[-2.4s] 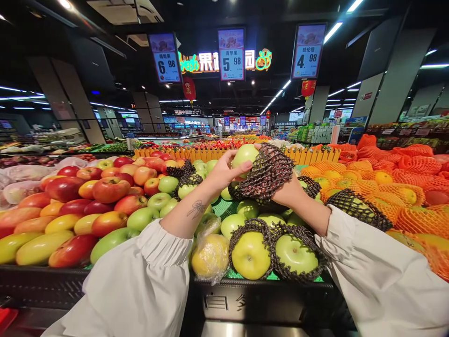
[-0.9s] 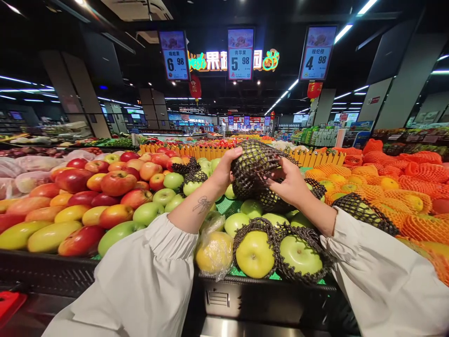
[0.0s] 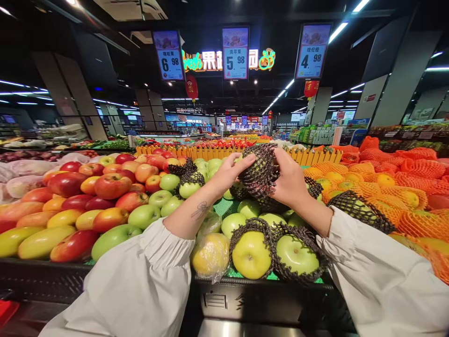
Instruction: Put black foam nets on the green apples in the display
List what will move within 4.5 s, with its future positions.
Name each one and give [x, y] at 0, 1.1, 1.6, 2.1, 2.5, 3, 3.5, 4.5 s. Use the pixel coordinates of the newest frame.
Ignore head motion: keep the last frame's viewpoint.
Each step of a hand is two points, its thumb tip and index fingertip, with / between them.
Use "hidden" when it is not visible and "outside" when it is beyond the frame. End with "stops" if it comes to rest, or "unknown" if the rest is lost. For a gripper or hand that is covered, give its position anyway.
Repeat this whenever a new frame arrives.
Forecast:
green apple: [258, 168] [262, 163] [246, 160] [254, 168] [265, 164] [252, 167] [212, 173] [222, 199]
black foam net: [261, 172] [264, 164] [249, 161] [256, 168] [268, 166] [254, 168] [217, 172] [225, 198]
right hand: [256, 175]/[262, 156] [258, 176]/[272, 147] [267, 172]/[272, 151] [247, 186]/[255, 151] [252, 182]/[271, 141] [244, 193]/[262, 141] [247, 179]/[270, 137] [247, 179]/[257, 147]

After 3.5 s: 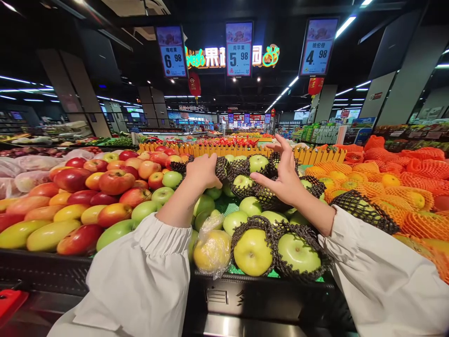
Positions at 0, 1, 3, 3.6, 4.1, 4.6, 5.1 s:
green apple: [214, 170] [224, 196] [221, 201] stops
black foam net: [219, 169] [227, 196] [221, 200] stops
black foam net: [180, 168] [180, 168] hidden [185, 166] [187, 165] [183, 165] [231, 156]
left hand: [221, 186]/[217, 163] [230, 212]/[232, 182] unknown
right hand: [250, 177]/[273, 134] [250, 177]/[260, 145] [251, 177]/[257, 148] [252, 177]/[258, 149] [251, 177]/[257, 150] [250, 180]/[251, 168] [249, 186]/[248, 174]

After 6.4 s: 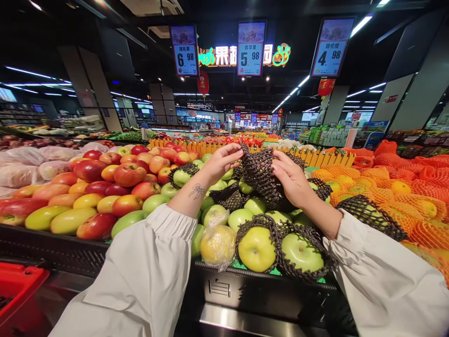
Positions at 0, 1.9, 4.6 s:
black foam net: [264, 174] [270, 181] [262, 180]
right hand: [270, 166]/[265, 172] [275, 172]/[271, 163] [274, 160]/[265, 165]

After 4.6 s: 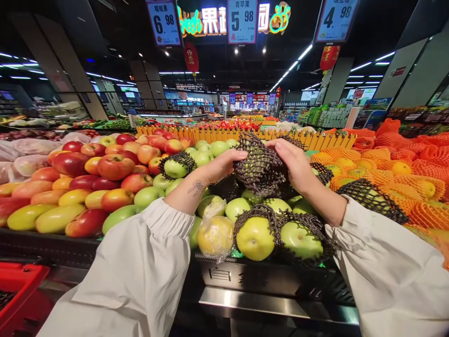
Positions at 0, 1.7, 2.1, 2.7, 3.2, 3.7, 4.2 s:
black foam net: [259, 167] [259, 157] [198, 123] [196, 146] [191, 146] [190, 145] hidden
green apple: [254, 161] [258, 157] [197, 124] [194, 147] [190, 149] [190, 149] hidden
left hand: [248, 153]/[256, 155] [256, 161]/[259, 157] [210, 130]/[194, 123] [194, 156]/[186, 138] [197, 148]/[176, 146] [192, 150]/[175, 142] [201, 149]/[186, 141]
right hand: [272, 145]/[262, 150] [256, 174]/[263, 138] [255, 167]/[263, 135] [256, 166]/[261, 139] [255, 166]/[260, 141] [255, 166]/[260, 141] [265, 160]/[265, 140]

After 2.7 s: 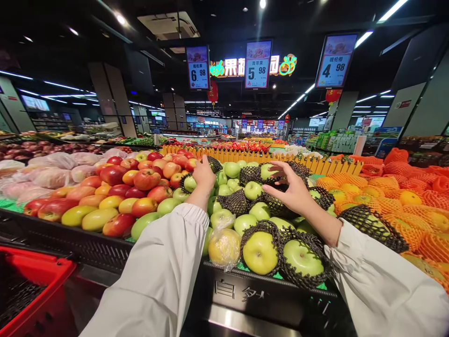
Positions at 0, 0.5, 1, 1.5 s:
left hand: [209, 174]/[205, 159] [212, 168]/[195, 165] [208, 169]/[195, 162] [216, 169]/[204, 161]

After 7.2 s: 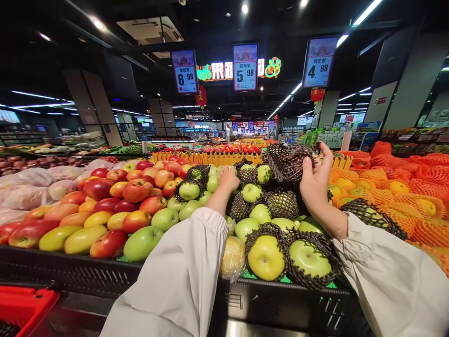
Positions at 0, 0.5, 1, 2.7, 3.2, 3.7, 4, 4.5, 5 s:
black foam net: [289, 163] [275, 183] [266, 186] [295, 168] [294, 169] [285, 173] [286, 171] [281, 172] [271, 167]
green apple: hidden hidden [229, 174] [277, 162] [283, 166] [282, 174] [284, 173] [279, 173] [270, 165]
left hand: [234, 179]/[236, 169] [233, 181]/[231, 167] [233, 182]/[230, 167] [266, 169]/[286, 152] [265, 163]/[275, 153] [274, 163]/[270, 167] [276, 161]/[268, 168] [268, 157]/[273, 162] [249, 149]/[259, 155]
right hand: [306, 159]/[318, 144] [281, 175]/[284, 157] [260, 199]/[264, 206] [272, 179]/[271, 173] unknown

